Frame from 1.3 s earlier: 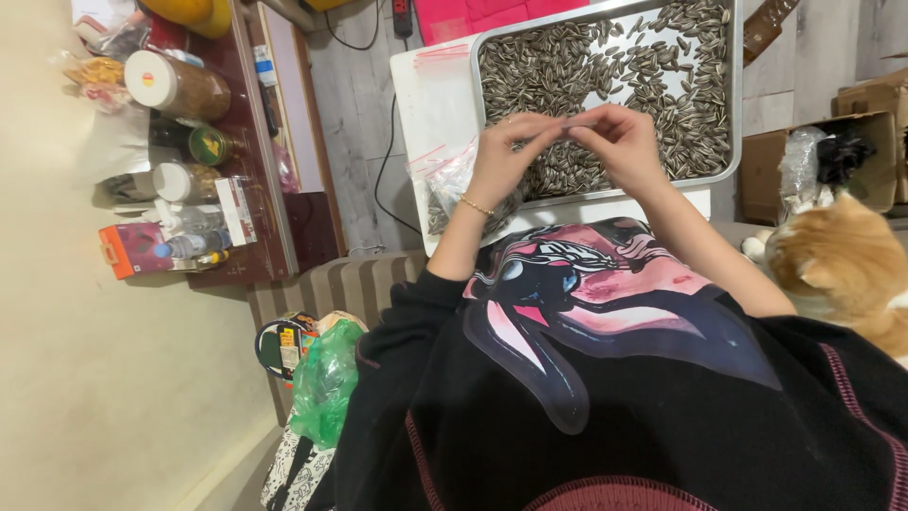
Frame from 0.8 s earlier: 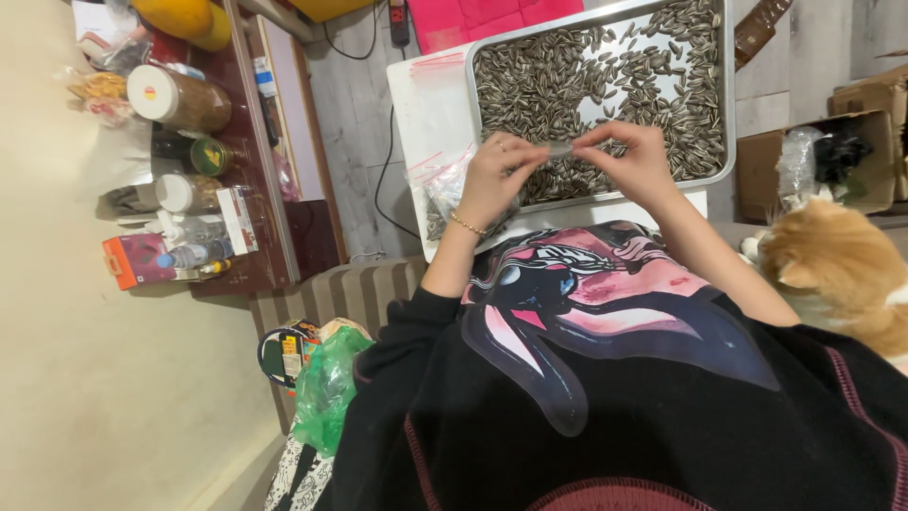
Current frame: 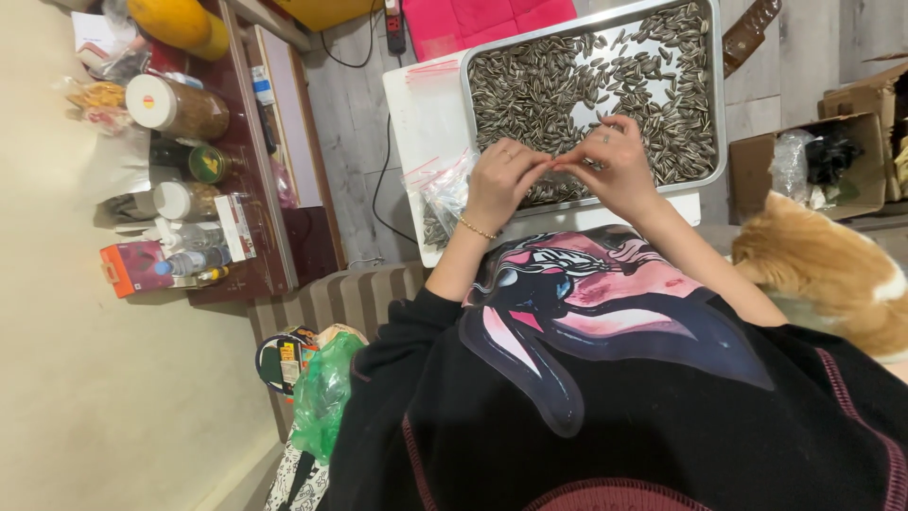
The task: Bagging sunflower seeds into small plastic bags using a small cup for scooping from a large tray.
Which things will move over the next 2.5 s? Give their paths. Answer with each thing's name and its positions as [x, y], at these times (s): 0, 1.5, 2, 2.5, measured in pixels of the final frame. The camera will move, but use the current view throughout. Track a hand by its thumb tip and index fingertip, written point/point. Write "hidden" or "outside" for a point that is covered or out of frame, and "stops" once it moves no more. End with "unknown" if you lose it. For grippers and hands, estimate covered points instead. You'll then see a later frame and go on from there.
small zip bag filled with sunflower seeds: [553, 176] [476, 209] stops
empty clear zip bag: hidden hidden [440, 120] [541, 147]
left hand: [549, 162]/[547, 161] [428, 134]/[404, 126] [421, 124]/[415, 125] [511, 148]/[516, 135]
right hand: [557, 167]/[562, 161] [627, 135]/[638, 112] [614, 137]/[613, 121] [562, 166]/[552, 150]

